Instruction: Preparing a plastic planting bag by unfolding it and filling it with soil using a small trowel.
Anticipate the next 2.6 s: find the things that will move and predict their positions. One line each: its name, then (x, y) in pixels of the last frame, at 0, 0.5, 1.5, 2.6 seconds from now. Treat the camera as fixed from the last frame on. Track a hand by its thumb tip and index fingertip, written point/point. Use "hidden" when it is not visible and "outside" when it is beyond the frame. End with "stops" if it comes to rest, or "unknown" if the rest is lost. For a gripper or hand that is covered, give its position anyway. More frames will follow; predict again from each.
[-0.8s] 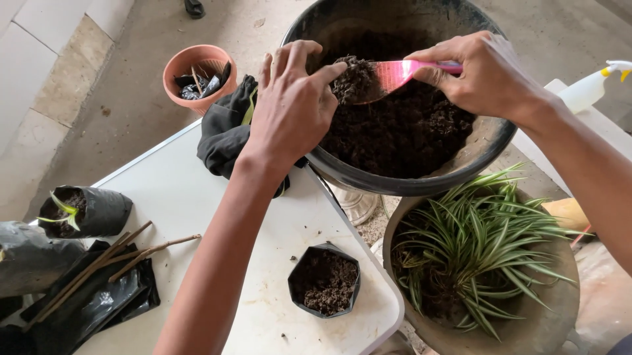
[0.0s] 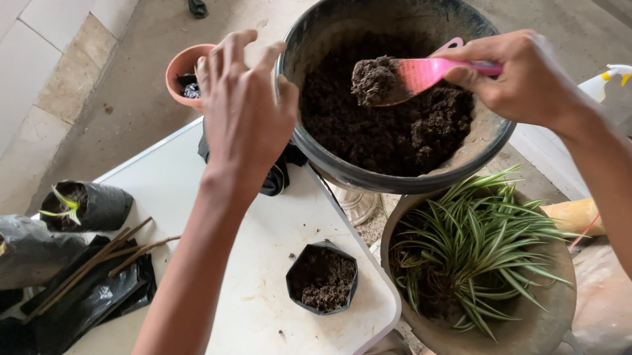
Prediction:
pink hand trowel: (423, 75) (389, 152) (336, 275) (355, 266)
left hand: (279, 82)/(277, 45) (260, 264)/(262, 246) (287, 256)/(288, 259) (348, 276)/(308, 265)

